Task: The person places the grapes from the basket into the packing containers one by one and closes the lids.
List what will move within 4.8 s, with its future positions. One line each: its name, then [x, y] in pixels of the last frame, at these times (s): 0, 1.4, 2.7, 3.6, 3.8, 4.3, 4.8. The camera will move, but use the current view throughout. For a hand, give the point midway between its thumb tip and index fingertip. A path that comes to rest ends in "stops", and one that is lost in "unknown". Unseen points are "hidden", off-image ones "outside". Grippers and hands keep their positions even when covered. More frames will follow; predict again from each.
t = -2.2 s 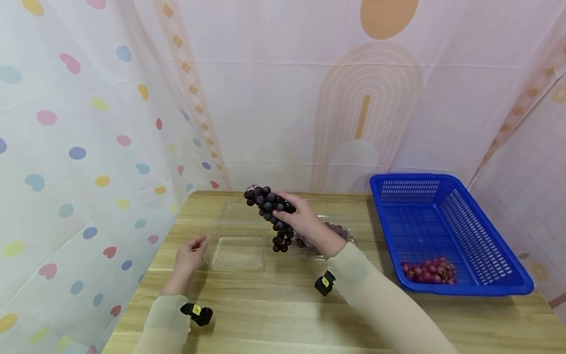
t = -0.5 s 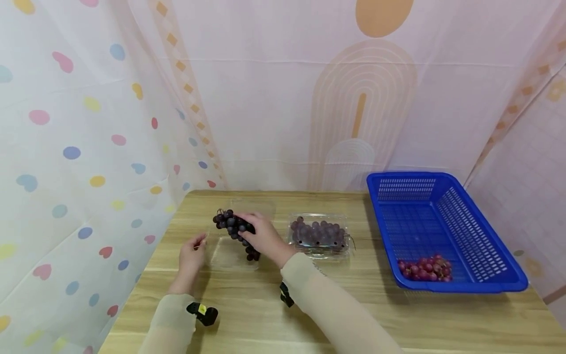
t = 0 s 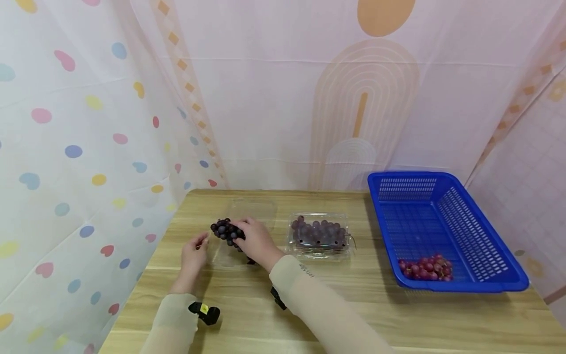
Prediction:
bunch of black grapes: [231, 234] [237, 242] [242, 242] stops
left hand: [196, 236] [196, 236] [196, 236] [194, 234] [194, 227] [249, 206] [333, 220]
right hand: [219, 229] [232, 237] [293, 207] [382, 225] [394, 227] [405, 233] [408, 245]

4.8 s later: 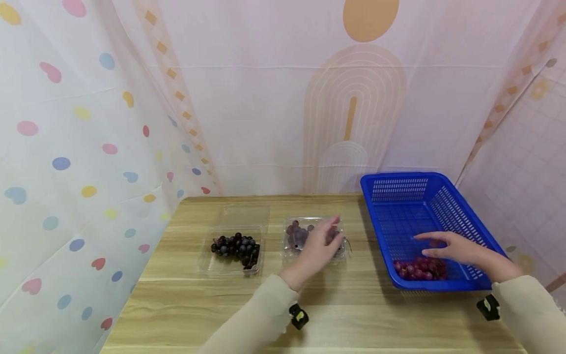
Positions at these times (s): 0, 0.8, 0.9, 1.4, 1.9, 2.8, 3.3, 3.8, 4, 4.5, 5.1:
bunch of red grapes: [421, 269] [421, 268] [421, 267] [420, 268] [420, 268] [419, 267] [417, 254] [418, 238] [420, 237] [424, 228] [422, 226]
left hand: [328, 223] [366, 239] [366, 239] [367, 241] [366, 241] [366, 241] [367, 241] [366, 241] [366, 240] [359, 238] [314, 231]
right hand: [403, 245] [404, 259] [404, 259] [402, 266] [400, 269] [400, 266] [401, 248] [405, 231] [406, 229] [410, 221] [406, 217]

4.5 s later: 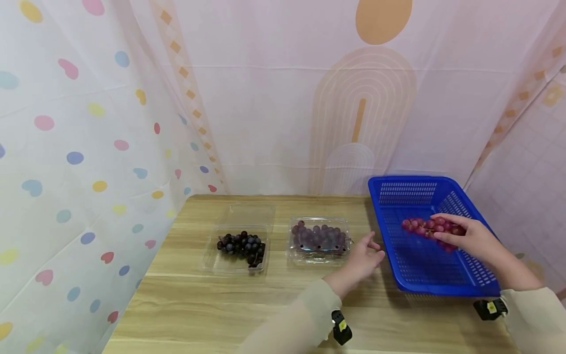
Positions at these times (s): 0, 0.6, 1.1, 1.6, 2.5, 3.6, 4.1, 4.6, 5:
bunch of red grapes: [433, 230] [429, 227] [419, 222] [406, 216] [361, 211] [288, 224] [256, 232] [233, 244] [228, 249]
left hand: [365, 241] [320, 232] [269, 224] [220, 223] [194, 239] [197, 241] stops
right hand: [417, 224] [414, 220] [404, 216] [391, 210] [346, 207] [273, 221] [242, 230] [218, 242] [212, 248]

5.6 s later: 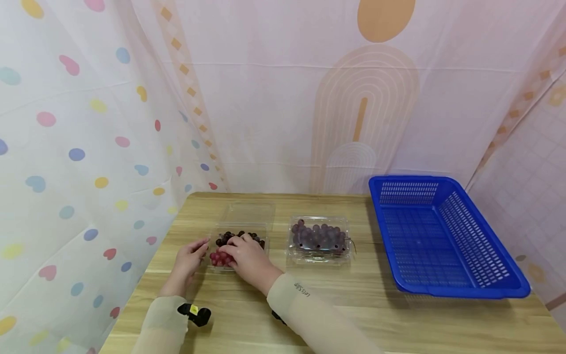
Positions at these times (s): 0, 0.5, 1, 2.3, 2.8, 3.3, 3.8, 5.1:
right hand: [212, 254] [218, 253] [223, 255] [227, 258] [233, 258] [235, 262] [234, 263] [259, 218]

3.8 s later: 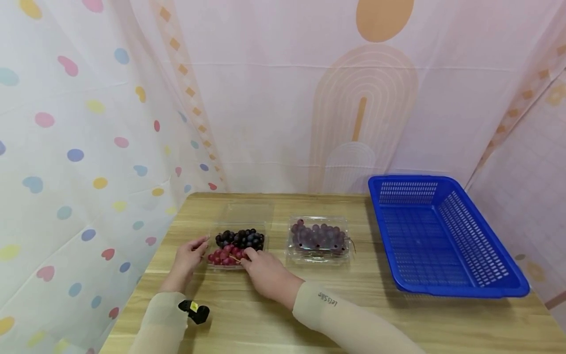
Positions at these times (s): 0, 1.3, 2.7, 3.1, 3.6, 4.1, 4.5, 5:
right hand: [234, 263] [258, 218] [248, 201] [245, 215] [241, 238] [242, 254] [244, 264] [245, 264]

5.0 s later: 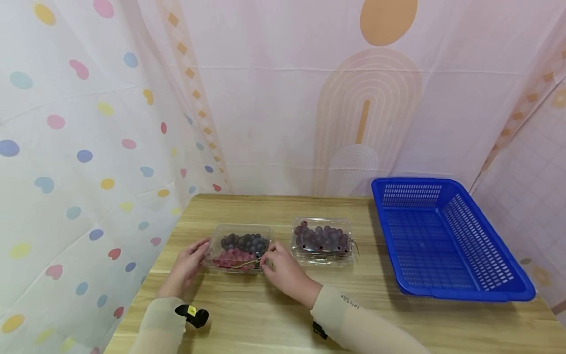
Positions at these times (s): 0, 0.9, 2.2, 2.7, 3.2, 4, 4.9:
right hand: [249, 265] [249, 269] [237, 267] [239, 265] [239, 264] [242, 267] [260, 224]

